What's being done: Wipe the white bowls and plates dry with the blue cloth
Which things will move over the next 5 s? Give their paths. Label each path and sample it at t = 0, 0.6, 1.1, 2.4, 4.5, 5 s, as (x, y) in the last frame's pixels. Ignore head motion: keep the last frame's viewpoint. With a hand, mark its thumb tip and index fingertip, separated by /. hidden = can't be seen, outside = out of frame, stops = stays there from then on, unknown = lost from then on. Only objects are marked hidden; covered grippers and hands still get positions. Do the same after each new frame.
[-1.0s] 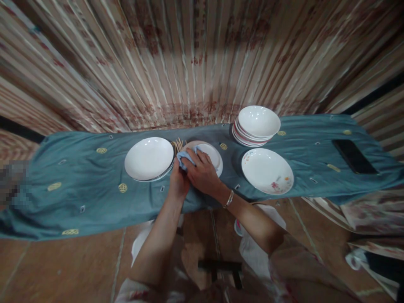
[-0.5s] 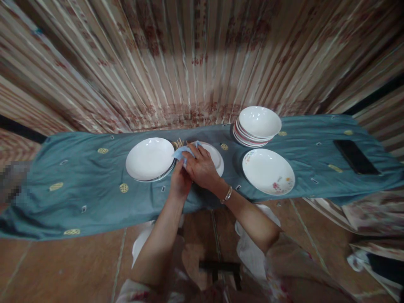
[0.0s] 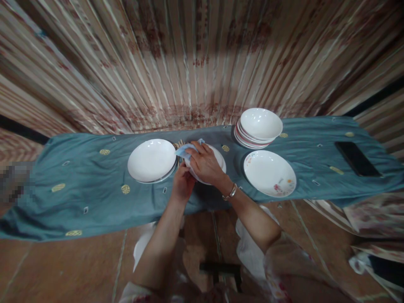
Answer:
blue cloth: (187, 150) (194, 142) (204, 143) (224, 170) (191, 168) (187, 162)
left hand: (191, 168)/(190, 159) (194, 171)/(191, 169) (194, 171)/(191, 169) (191, 169)/(191, 164) (190, 165)/(189, 171) (193, 169)/(193, 171)
right hand: (191, 158)/(185, 151) (200, 147)/(192, 144) (210, 145)/(204, 143) (229, 174)/(223, 162) (195, 171)/(187, 165) (189, 165)/(185, 158)

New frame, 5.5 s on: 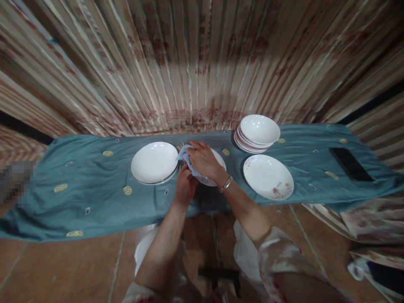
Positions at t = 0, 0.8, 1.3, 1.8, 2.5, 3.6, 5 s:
blue cloth: (186, 156) (206, 152) (217, 157) (222, 164) (219, 176) (201, 169) (195, 158)
right hand: (190, 155)/(186, 155) (207, 145)/(205, 149) (220, 154)/(215, 155) (226, 166)/(221, 163) (224, 178)/(221, 166) (200, 177)/(198, 163) (197, 159)/(195, 149)

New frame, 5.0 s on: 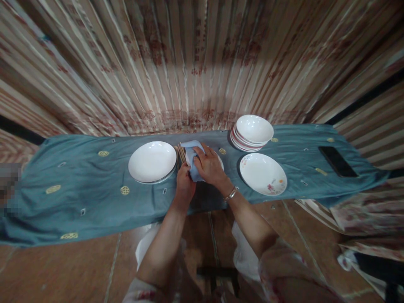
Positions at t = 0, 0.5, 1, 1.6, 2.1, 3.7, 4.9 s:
blue cloth: (193, 157) (203, 151) (214, 154) (222, 172) (223, 180) (199, 160) (209, 154)
right hand: (195, 157)/(193, 148) (204, 149)/(203, 145) (215, 155)/(213, 155) (222, 162)/(223, 166) (222, 171)/(222, 172) (201, 162)/(197, 152) (211, 160)/(207, 152)

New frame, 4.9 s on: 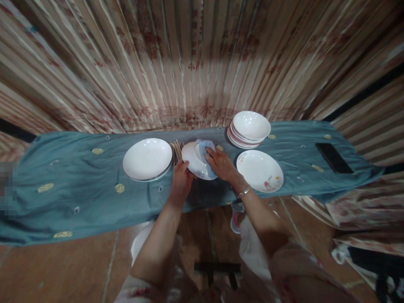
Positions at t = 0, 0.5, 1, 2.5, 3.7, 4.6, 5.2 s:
blue cloth: (206, 151) (210, 160) (209, 162) (196, 151) (208, 156) (205, 159) (198, 157)
right hand: (207, 157)/(203, 149) (210, 162)/(207, 155) (210, 167)/(209, 163) (197, 162)/(195, 150) (205, 161)/(206, 155) (199, 171)/(207, 169) (193, 170)/(195, 156)

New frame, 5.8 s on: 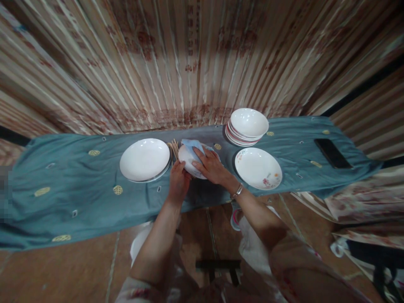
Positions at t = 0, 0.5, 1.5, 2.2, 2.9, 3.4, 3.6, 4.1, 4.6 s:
blue cloth: (194, 149) (196, 147) (204, 154) (202, 158) (196, 156) (194, 151) (194, 148) (197, 147) (203, 150)
right hand: (192, 163)/(192, 149) (194, 160)/(195, 147) (201, 163)/(204, 158) (195, 174)/(206, 169) (191, 173)/(194, 156) (191, 166)/(193, 150) (193, 163)/(193, 149) (196, 159)/(196, 148) (202, 159)/(201, 152)

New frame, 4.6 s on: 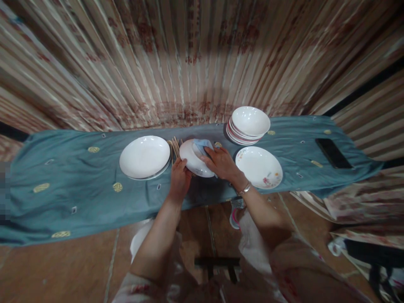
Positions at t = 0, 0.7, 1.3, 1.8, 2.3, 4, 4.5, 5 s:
blue cloth: (204, 148) (205, 153) (202, 154) (199, 156) (197, 155) (201, 156) (193, 155) (192, 145)
right hand: (203, 158)/(202, 150) (200, 164)/(208, 162) (197, 169)/(204, 167) (194, 171)/(199, 163) (193, 170)/(197, 157) (198, 170)/(201, 166) (189, 170)/(188, 155) (190, 156)/(189, 144)

